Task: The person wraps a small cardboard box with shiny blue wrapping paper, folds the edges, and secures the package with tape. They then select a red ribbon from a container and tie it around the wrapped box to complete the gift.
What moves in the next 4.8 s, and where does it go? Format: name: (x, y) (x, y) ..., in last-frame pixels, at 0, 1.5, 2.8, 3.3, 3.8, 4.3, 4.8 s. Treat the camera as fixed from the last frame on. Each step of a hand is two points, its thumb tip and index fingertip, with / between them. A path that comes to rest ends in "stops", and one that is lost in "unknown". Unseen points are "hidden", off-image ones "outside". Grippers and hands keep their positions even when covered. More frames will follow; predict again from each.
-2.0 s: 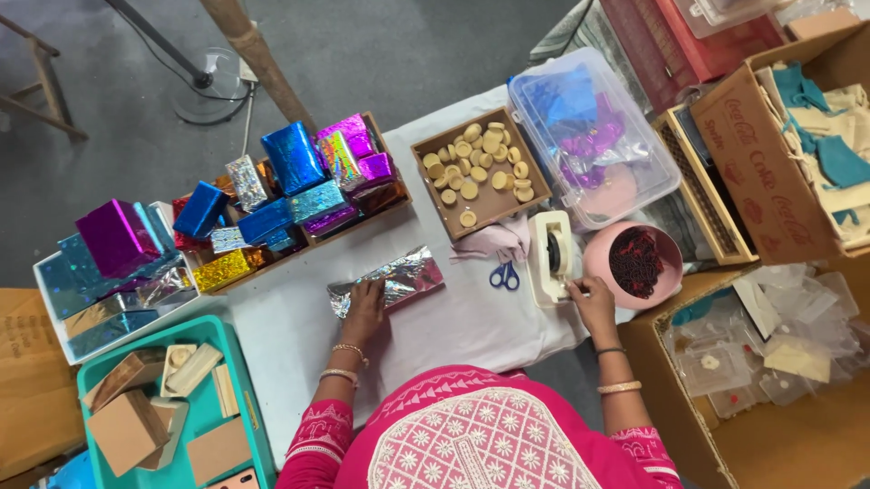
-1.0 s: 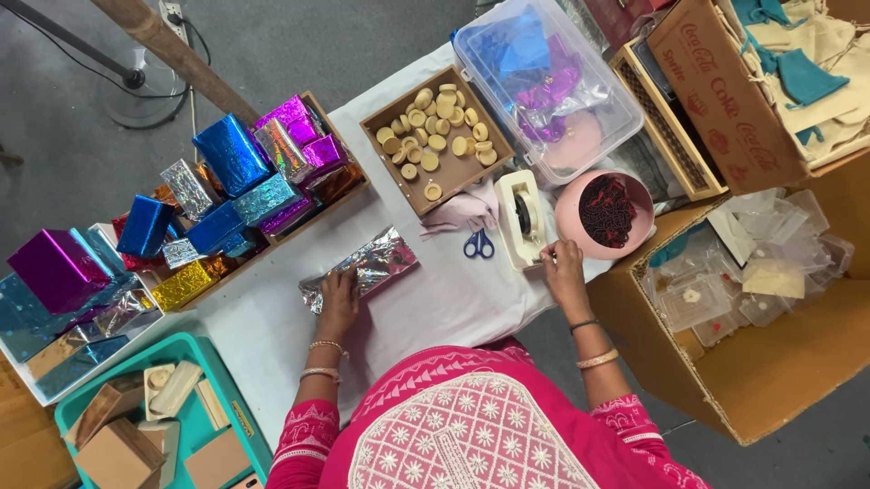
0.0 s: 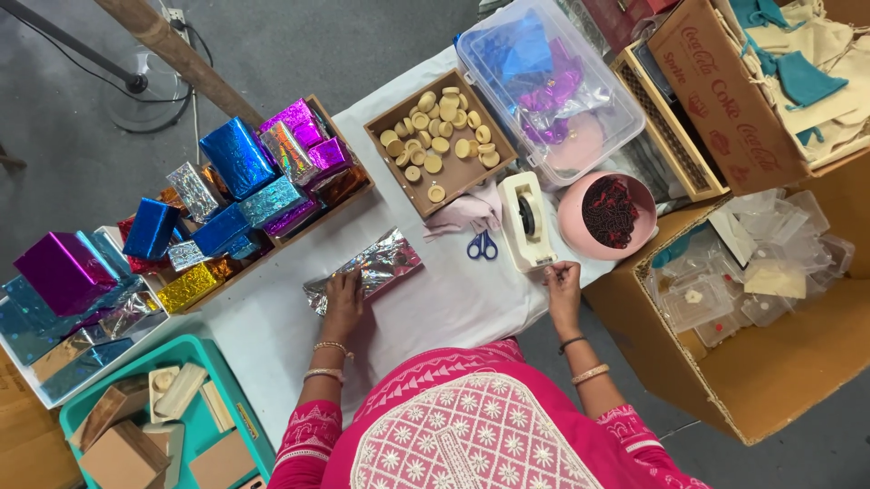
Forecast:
left hand: (361, 291)/(359, 266) (364, 296)/(360, 275) (365, 297)/(361, 276) (367, 300)/(357, 276) (288, 297)/(284, 287) (163, 277)/(136, 260) (161, 274)/(119, 245)
right hand: (547, 267)/(555, 266) (386, 284)/(387, 274) (367, 261)/(368, 255) (358, 270)/(363, 267) (355, 285)/(357, 270) stops

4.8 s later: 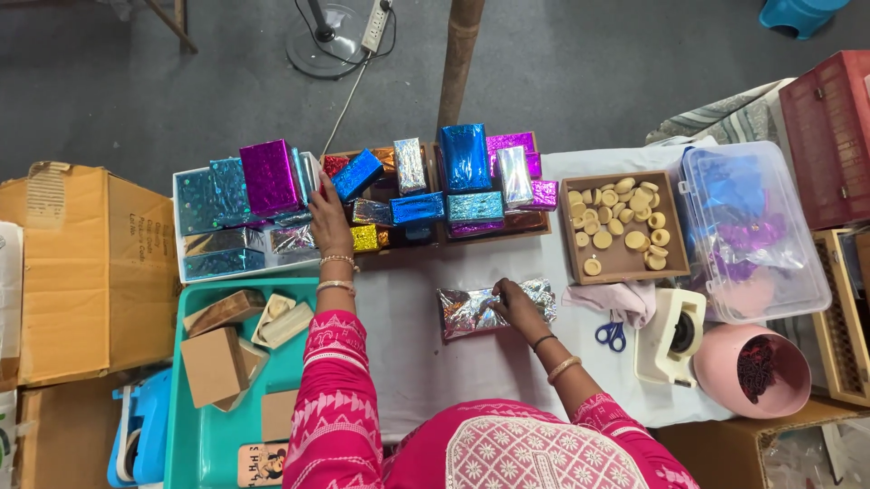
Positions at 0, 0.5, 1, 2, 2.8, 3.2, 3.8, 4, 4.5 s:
red foil-wrapped box: (334, 167) (334, 167) (327, 176) (330, 184) (331, 186) stops
left hand: (328, 210)/(318, 170) (325, 206)/(318, 177) (324, 215)/(320, 184) (339, 211)/(315, 209) (337, 209)/(327, 213) stops

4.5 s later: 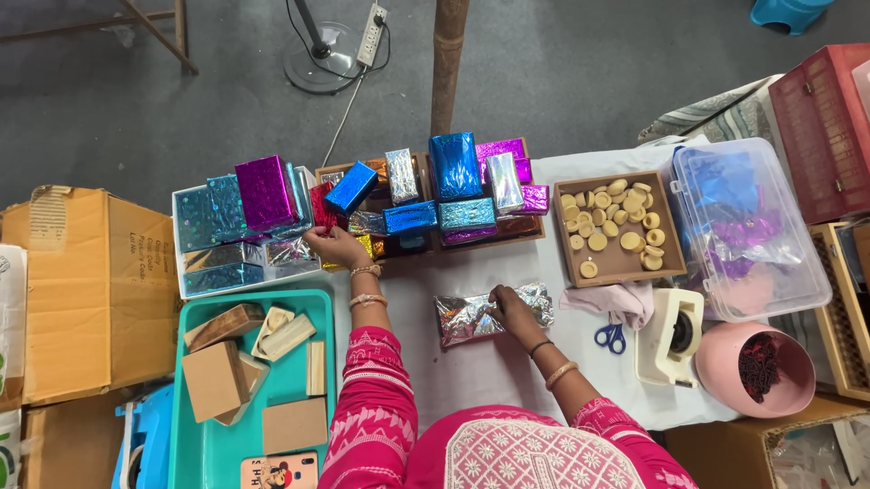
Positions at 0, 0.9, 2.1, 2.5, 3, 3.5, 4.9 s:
red foil-wrapped box: (324, 205) (327, 209) (331, 212) (333, 212) (336, 214) (339, 203) (337, 236)
small blue foil-wrapped box: (351, 187) (351, 187) (356, 188) (369, 204) stops
left hand: (332, 230)/(323, 230) (334, 232)/(323, 233) (327, 239)/(318, 228) (323, 243)/(318, 239) (323, 240)/(322, 238) (349, 206)/(328, 187) (345, 183)/(327, 193)

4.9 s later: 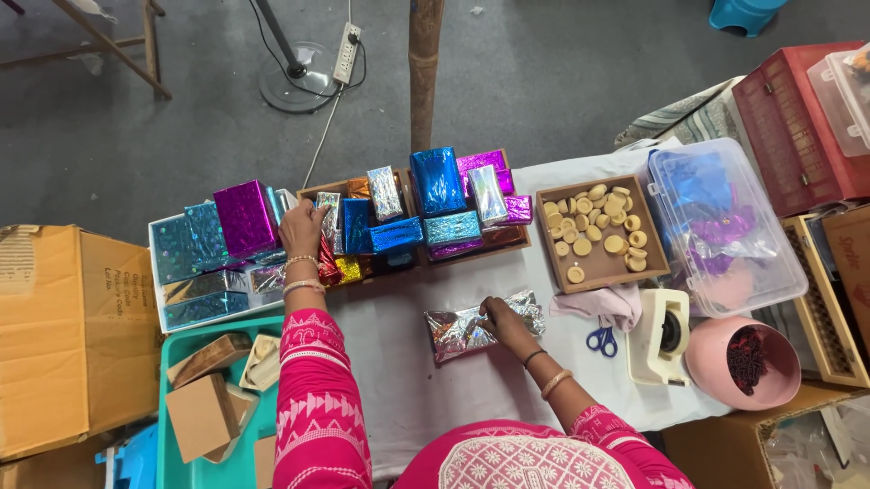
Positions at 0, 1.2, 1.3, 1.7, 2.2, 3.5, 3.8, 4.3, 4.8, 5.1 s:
red foil-wrapped box: (325, 259) (314, 235) (316, 233) (319, 234) (374, 309) (354, 310) (351, 311) (348, 311) (351, 311) (356, 309)
left hand: (329, 206)/(312, 217) (330, 236)/(302, 224) (331, 240)/(300, 221) (333, 246)/(304, 224) (382, 324)/(384, 286) (392, 306)/(387, 291) (389, 301)/(381, 294) (389, 304)/(382, 296) (389, 302)/(380, 292) (380, 306)/(375, 295)

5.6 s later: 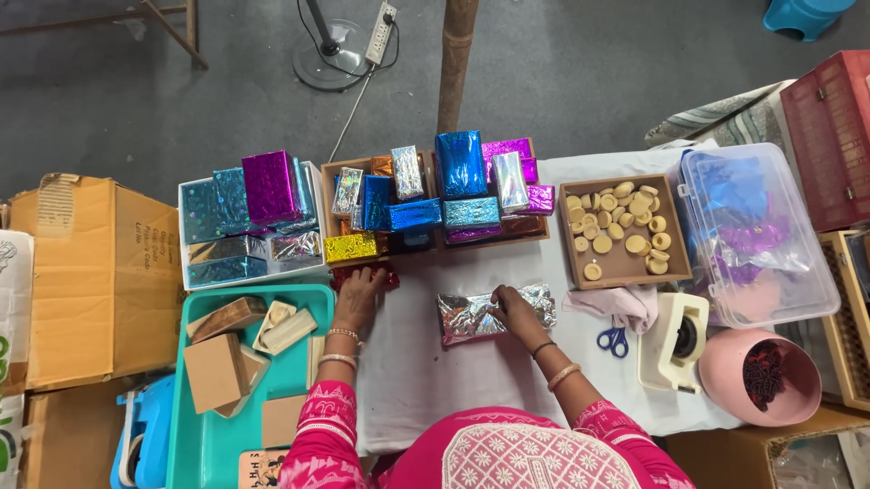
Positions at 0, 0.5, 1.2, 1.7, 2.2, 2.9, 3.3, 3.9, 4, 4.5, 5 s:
small holographic silver box: (348, 190) (348, 190) (347, 201) (347, 207) (346, 209) stops
left hand: (369, 290)/(381, 271) (344, 202)/(343, 193) (357, 188)/(355, 161) (354, 191)/(347, 181) (350, 191)/(345, 185) (345, 184)/(341, 180) (341, 185)/(336, 187) (333, 177)/(334, 181) (331, 177)/(333, 179) (338, 185)/(342, 181) (385, 226)/(380, 224)

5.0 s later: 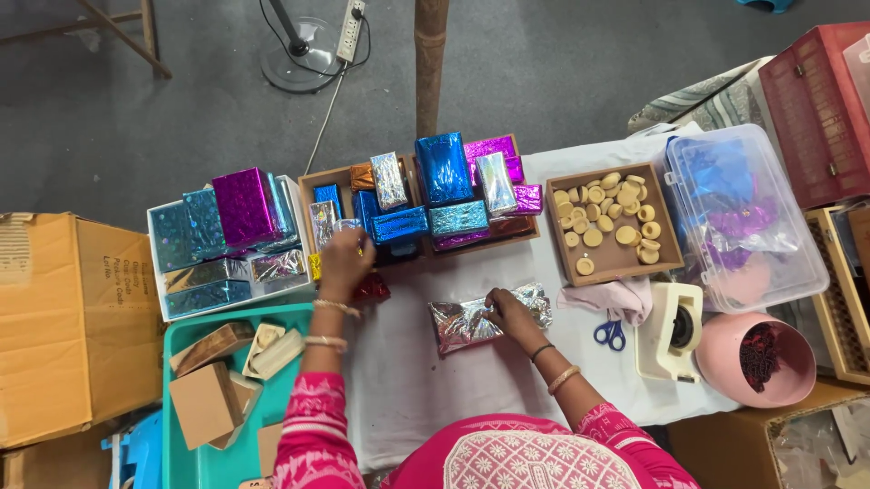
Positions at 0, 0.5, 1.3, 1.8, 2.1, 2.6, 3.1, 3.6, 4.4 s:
left hand: (370, 240)/(364, 239) (415, 252)/(391, 250) (409, 258)/(397, 247) (414, 263)/(398, 246) (404, 260)/(396, 247) (412, 262)/(396, 260) (417, 261)/(401, 260) stops

